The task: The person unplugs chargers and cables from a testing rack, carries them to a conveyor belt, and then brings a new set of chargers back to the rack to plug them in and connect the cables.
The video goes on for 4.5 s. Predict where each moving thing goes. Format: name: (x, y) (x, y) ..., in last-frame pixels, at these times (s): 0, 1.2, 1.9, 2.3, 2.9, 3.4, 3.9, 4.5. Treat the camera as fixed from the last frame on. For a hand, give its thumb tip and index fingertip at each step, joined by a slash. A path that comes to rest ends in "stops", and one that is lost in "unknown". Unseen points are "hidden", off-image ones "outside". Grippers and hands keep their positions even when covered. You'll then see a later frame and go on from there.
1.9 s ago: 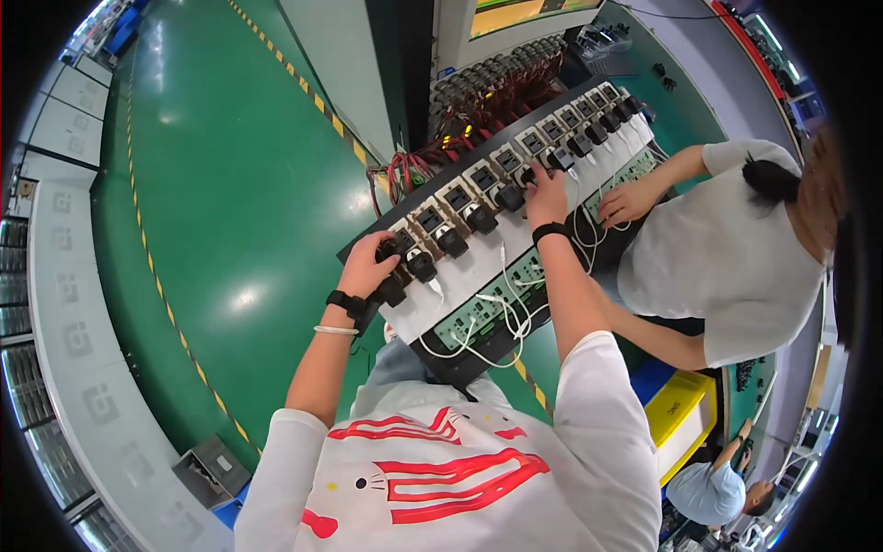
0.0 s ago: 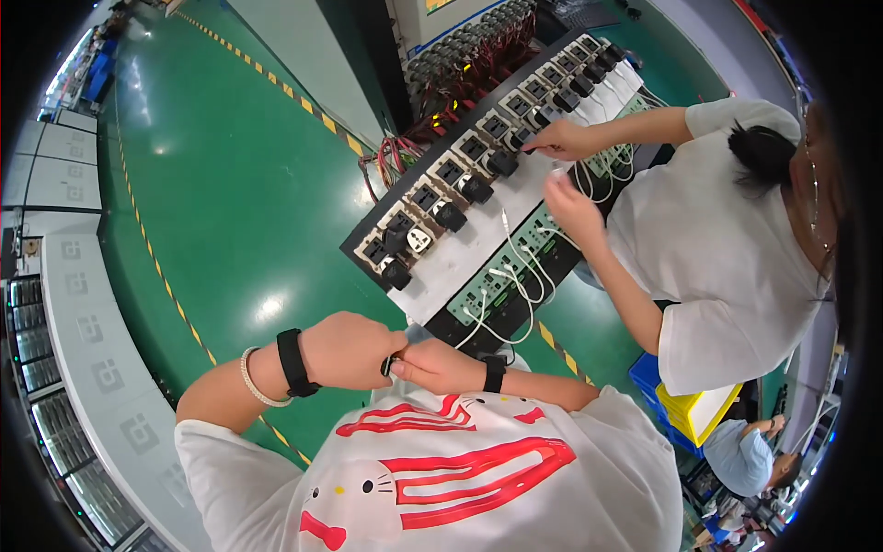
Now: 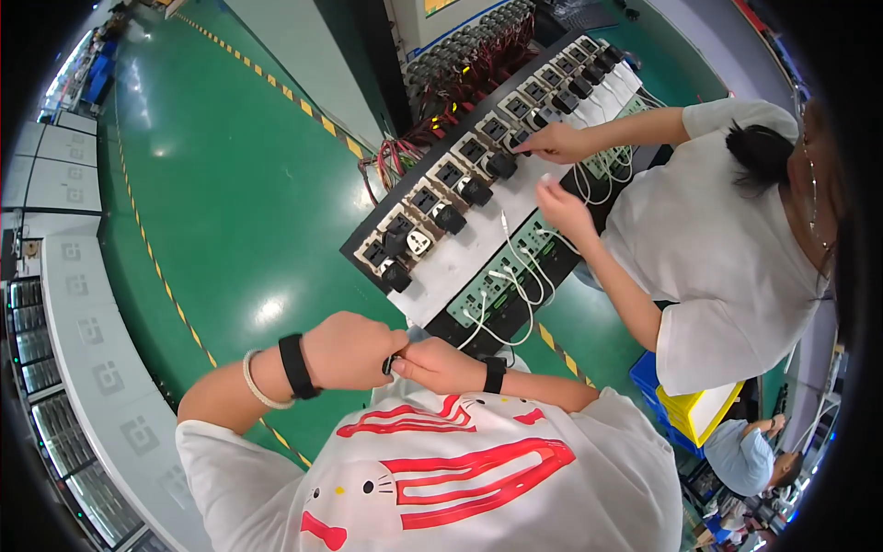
black charger: (390, 364) (389, 372) (465, 297) (505, 239) (458, 218) (455, 217) stops
black charger: (448, 218) (448, 218) (448, 218) (456, 217) (414, 248) (419, 247) stops
white USB cable: (457, 318) (457, 318) (457, 318) (457, 318) (457, 318) (457, 318) (457, 318) (481, 313)
left hand: (389, 374)/(387, 356) (373, 376)/(387, 357) (460, 313)/(483, 262) (459, 239)/(478, 213) (408, 261)/(421, 233) (410, 262)/(427, 238) (411, 263)/(432, 242) (410, 262)/(433, 246)
right hand: (397, 373)/(399, 372) (395, 370)/(399, 373) (461, 312)/(464, 279) (499, 258)/(509, 237) (457, 233)/(472, 213) (451, 229)/(467, 211) (448, 236)/(459, 217) (490, 260)/(494, 249)

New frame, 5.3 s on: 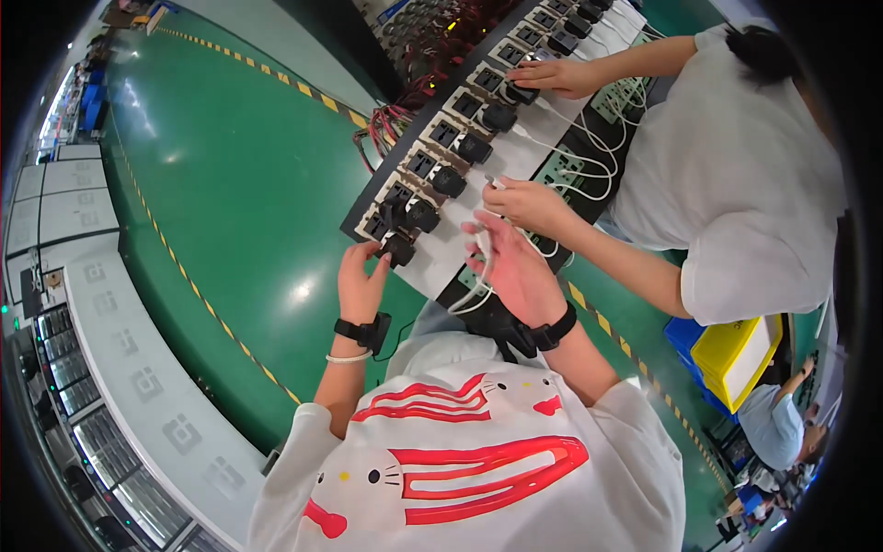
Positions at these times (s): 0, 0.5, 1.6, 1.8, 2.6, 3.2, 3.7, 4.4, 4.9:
white USB cable: (476, 286) (463, 249) (456, 241) (459, 239) (451, 296) stops
white USB cable: (531, 246) (516, 310) (499, 305) (499, 305) (467, 328) (459, 301) (451, 319) (438, 307) (438, 307)
white USB cable: hidden hidden (541, 255) (541, 255) (541, 255) (541, 255) (541, 255) (543, 246) (550, 298)
left hand: (385, 257)/(378, 247) (461, 286)/(466, 283) (402, 247)/(394, 236) (402, 249)/(394, 238) (398, 247)/(392, 234) (426, 216)/(423, 197) (423, 220)/(423, 201) (417, 218)/(422, 199) (429, 196)/(427, 171)
right hand: (505, 241)/(490, 227) (540, 287)/(533, 288) (432, 268)/(434, 279) (430, 266)/(431, 276) (505, 232)/(496, 258) (461, 228)/(456, 240) (446, 235)/(447, 240) (574, 253)/(563, 253) (626, 237)/(610, 232)

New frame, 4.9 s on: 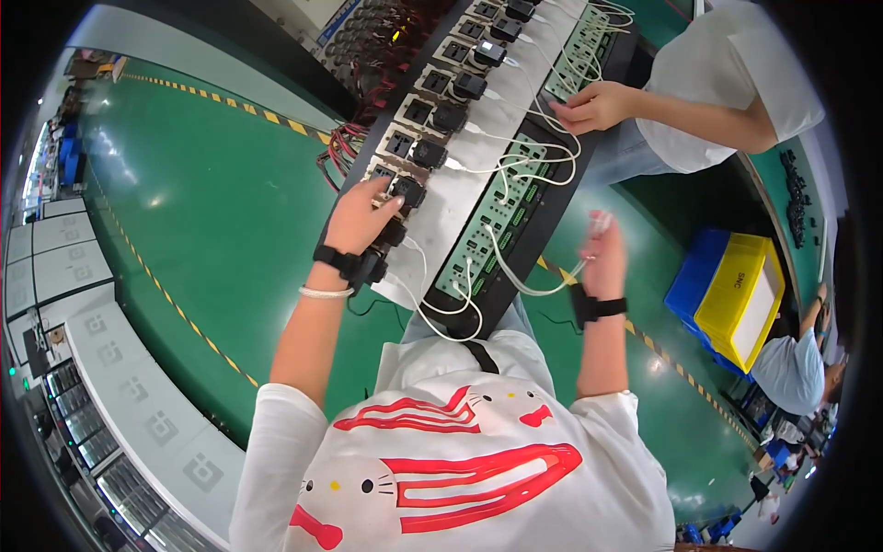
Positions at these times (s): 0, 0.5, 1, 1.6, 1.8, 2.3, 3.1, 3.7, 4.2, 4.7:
black charger: (408, 192) (410, 193) (410, 190) (409, 188) (408, 187) (403, 196) (430, 185) stops
black charger: hidden hidden hidden hidden hidden hidden (339, 259) (650, 329) (715, 257) (755, 168)
white USB cable: (535, 291) (446, 212) (436, 201) (431, 193) (427, 188) (423, 196) (567, 221) stops
left hand: (395, 208)/(390, 183) (408, 195)/(402, 175) (409, 198)/(403, 177) (410, 198)/(403, 177) (410, 199)/(403, 178) (391, 197)/(390, 178) (347, 267)/(338, 236) (642, 324)/(648, 307) (714, 229)/(715, 243) (755, 159)/(752, 159)
right hand: (603, 218)/(586, 216) (435, 203)/(439, 225) (439, 205)/(436, 224) (437, 211)/(437, 213) (432, 210)/(434, 214) (448, 210)/(454, 203) (504, 247)/(518, 243) (589, 328)/(588, 325) (631, 331)/(628, 332) (736, 249)/(730, 247)

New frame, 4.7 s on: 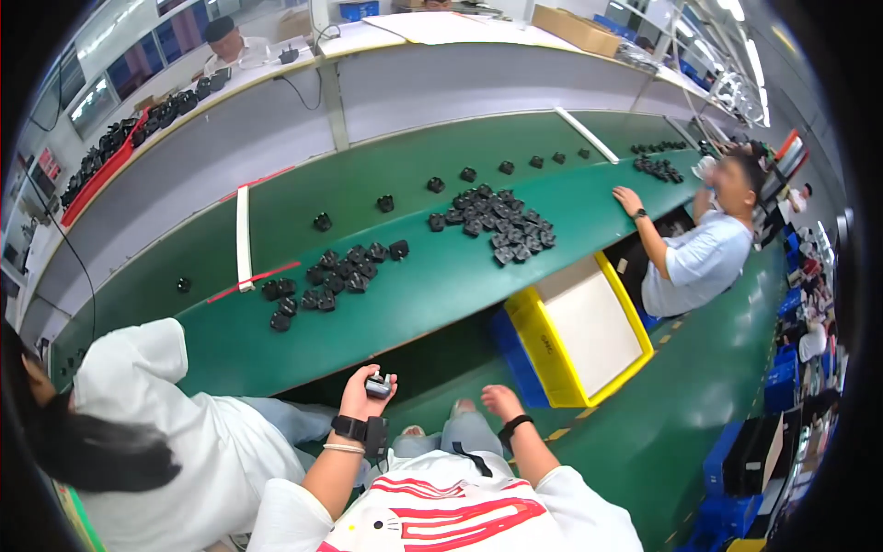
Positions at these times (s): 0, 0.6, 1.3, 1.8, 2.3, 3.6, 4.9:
black charger: (378, 386) hidden hidden (354, 290) (383, 528) outside outside
black charger: (468, 174) (466, 179) (427, 197) (408, 212) (399, 522) outside (196, 523)
black charger: (435, 184) (435, 184) (419, 189) (383, 181) (360, 545) outside outside
black charger: (385, 203) (385, 203) (381, 198) (346, 227) (355, 545) outside outside
black charger: (322, 221) (322, 221) (364, 200) (326, 245) (347, 547) outside outside
left hand: (373, 368)/(375, 367) (324, 242)/(291, 229) (383, 222)/(369, 217) (313, 286)/(331, 266) (346, 541)/(345, 517) outside outside
right hand: (489, 388)/(485, 389) (468, 185)/(476, 178) (417, 210)/(424, 201) (419, 227)/(399, 220) (416, 526)/(384, 522) outside outside

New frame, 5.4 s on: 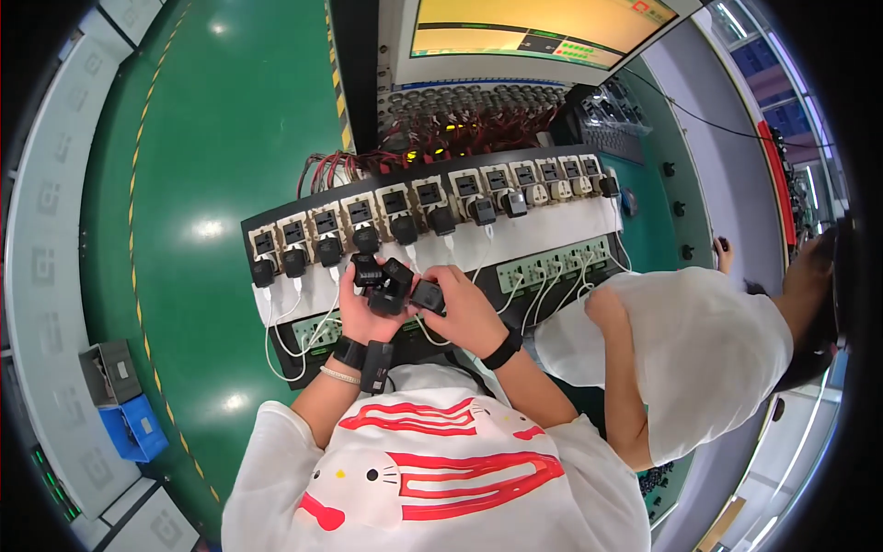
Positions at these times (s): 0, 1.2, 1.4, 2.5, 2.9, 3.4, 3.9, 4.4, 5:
black charger: (385, 302) (381, 308) (375, 315) (396, 327) (383, 329) (391, 330) (408, 299) (421, 324) (410, 327)
black charger: (428, 295) (558, 205) (549, 199) stops
black charger: (396, 273) (390, 279) (386, 284) (435, 284) (588, 205) (565, 192) stops
black charger: (366, 272) (359, 275) (353, 284) (381, 291) (376, 295) (385, 295) (422, 288) (486, 229) (463, 275)
left hand: (349, 265)/(383, 259) (341, 273)/(376, 266) (336, 281)/(369, 272) (361, 283)/(408, 273) (359, 286)/(393, 284) (371, 289)/(399, 283) (433, 302)/(416, 267) (422, 285)/(434, 281) (407, 291)/(419, 291)
right hand: (427, 312)/(426, 274) (547, 213)/(560, 200) (541, 205)/(547, 190) (436, 302)/(438, 258) (582, 202)/(589, 198) (562, 197)/(571, 176) (431, 311)/(421, 269) (491, 246)/(495, 217) (461, 288)/(461, 260)

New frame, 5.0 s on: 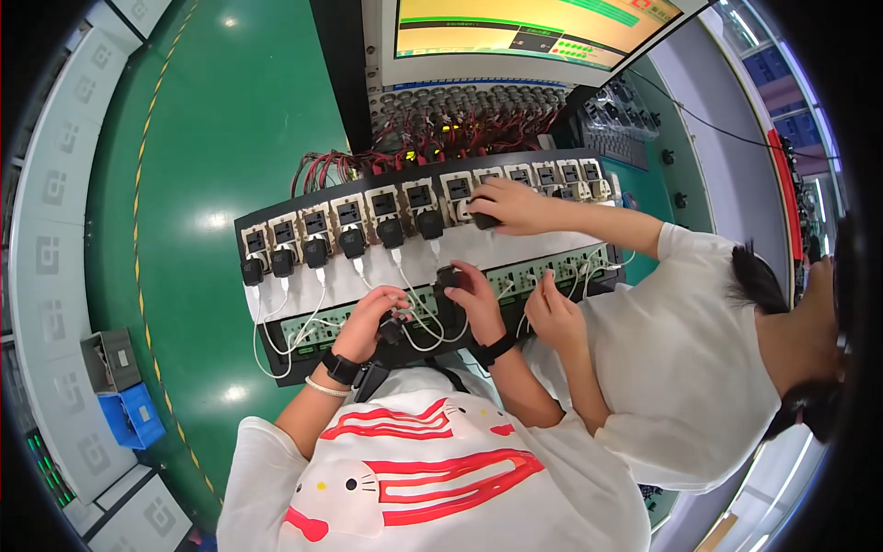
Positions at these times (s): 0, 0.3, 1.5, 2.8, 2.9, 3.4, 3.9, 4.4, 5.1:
black charger: (392, 331) (393, 314) (404, 301) (585, 190) (586, 191) stops
black charger: (448, 280) (482, 236) (505, 208) stops
white USB cable: (460, 299) (460, 299) (460, 299) (460, 299) (460, 299) (461, 294) (510, 250) (560, 231) (471, 262)
left hand: (390, 295)/(403, 295) (384, 291)/(402, 293) (387, 295)/(397, 292) (368, 294)/(385, 291) (367, 298)/(383, 294) (386, 287)/(402, 284) (403, 292)/(416, 292) (452, 214)/(456, 211) (466, 218)/(465, 202)
right hand: (446, 293)/(448, 265) (469, 247)/(489, 226) (409, 325)/(425, 280) (585, 199)/(592, 190) (582, 198)/(594, 189) (436, 300)/(434, 292) (495, 248)/(492, 244) (546, 236)/(528, 230) (480, 244)/(461, 253)

